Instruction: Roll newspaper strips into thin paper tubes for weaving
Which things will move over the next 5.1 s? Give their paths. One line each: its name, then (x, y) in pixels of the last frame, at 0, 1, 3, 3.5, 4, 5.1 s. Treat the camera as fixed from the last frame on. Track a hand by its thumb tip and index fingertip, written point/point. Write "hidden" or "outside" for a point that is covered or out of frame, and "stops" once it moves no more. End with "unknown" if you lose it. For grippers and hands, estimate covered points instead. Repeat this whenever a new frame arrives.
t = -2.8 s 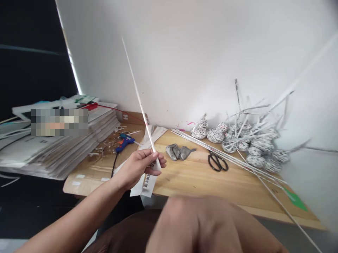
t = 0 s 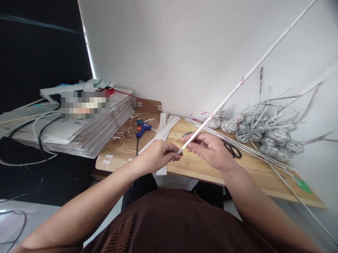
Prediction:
rolled white paper tube: (238, 86) (229, 104) (221, 130) (218, 126) (228, 136) hidden
left hand: (181, 157)/(181, 159) (170, 153)/(172, 153) (159, 159)/(162, 159) (161, 154)/(164, 154) (169, 152)/(174, 152) (196, 146)/(202, 139)

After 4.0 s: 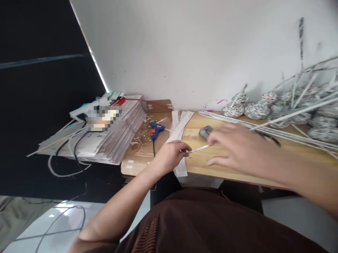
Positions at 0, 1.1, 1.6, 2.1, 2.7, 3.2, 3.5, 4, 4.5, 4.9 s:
rolled white paper tube: (259, 126) hidden (256, 147) (237, 130) (216, 147) (219, 159) (214, 172) (212, 175) (212, 182) (207, 175)
left hand: (187, 153)/(191, 152) (217, 142)/(222, 133) (221, 129)/(216, 137) (157, 118)/(158, 117) (166, 136)/(167, 138) (159, 138)/(159, 138) (157, 137)/(160, 136) (157, 138)/(160, 137) (175, 146)/(175, 146) (164, 143)/(166, 144)

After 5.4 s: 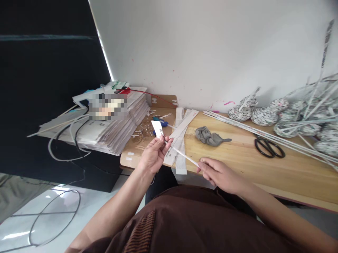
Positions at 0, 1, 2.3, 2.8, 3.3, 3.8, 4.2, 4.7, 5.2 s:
rolled white paper tube: (211, 174) (196, 156) (197, 169) (194, 167) (194, 164) (196, 163) (197, 165) (197, 172) (210, 163)
left hand: (163, 138)/(164, 137) (147, 127)/(148, 126) (146, 131)/(148, 129) (149, 132)/(151, 131) (151, 133)/(153, 132) (150, 133)/(153, 132) (150, 133)/(153, 132) (153, 134)/(156, 134) (143, 129)/(146, 129)
right hand: (199, 163)/(198, 175) (199, 122)/(201, 129) (198, 168)/(195, 178) (191, 168)/(193, 176) (191, 167)/(193, 170) (188, 163)/(189, 166) (187, 164)/(189, 169) (188, 163)/(192, 173) (212, 168)/(214, 172)

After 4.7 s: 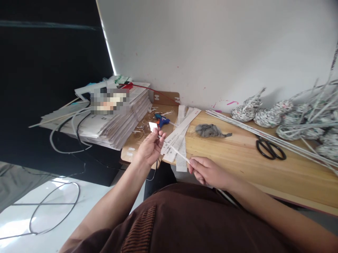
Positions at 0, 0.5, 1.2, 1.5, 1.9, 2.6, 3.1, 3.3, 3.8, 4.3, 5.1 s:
rolled white paper tube: (198, 169) (212, 162) (207, 164) (204, 159) (195, 147) (196, 152) (197, 152) (196, 151) (187, 153) (186, 154) (188, 156)
left hand: (156, 130)/(158, 130) (146, 125)/(148, 124) (143, 124)/(146, 122) (144, 124)/(148, 123) (143, 122)/(147, 120) (140, 121)/(144, 121) (139, 125)/(143, 123) (140, 126)/(143, 125) (143, 127)/(147, 126) (145, 124)/(148, 123) (154, 126)/(156, 126)
right hand: (190, 160)/(193, 171) (213, 166)/(215, 171) (220, 168)/(217, 180) (221, 165)/(216, 179) (250, 128)/(246, 125) (192, 151)/(193, 157) (185, 149)/(186, 151) (185, 148)/(187, 153) (180, 149)/(180, 157) (172, 148)/(176, 155) (170, 146)/(174, 150)

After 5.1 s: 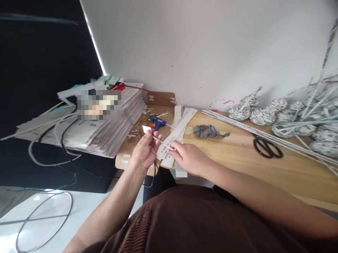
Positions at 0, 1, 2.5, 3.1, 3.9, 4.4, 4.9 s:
rolled white paper tube: (187, 161) (193, 167) (194, 149) (198, 153) (199, 157) (204, 157) (205, 158)
left hand: (150, 131)/(152, 131) (147, 132)/(150, 132) (134, 129)/(139, 128) (135, 129)/(139, 129) (142, 130)/(147, 129) (140, 131)/(145, 130) (143, 132)/(147, 131)
right hand: (168, 152)/(173, 155) (219, 124)/(215, 121) unknown

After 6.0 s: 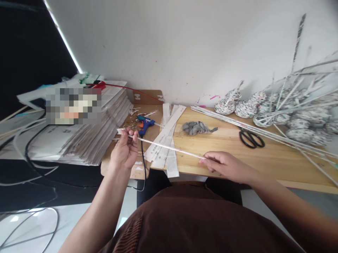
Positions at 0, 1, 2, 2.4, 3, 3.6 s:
left hand: (124, 130)/(129, 130) (129, 132)/(134, 130) (129, 129)/(134, 128) (131, 130)/(137, 129) (133, 130)/(139, 129) (127, 127)/(132, 128)
right hand: (204, 159)/(205, 167) (202, 162)/(204, 172) (204, 157)/(203, 164) (195, 157)/(194, 160) (185, 155)/(187, 160) (206, 156)/(204, 160)

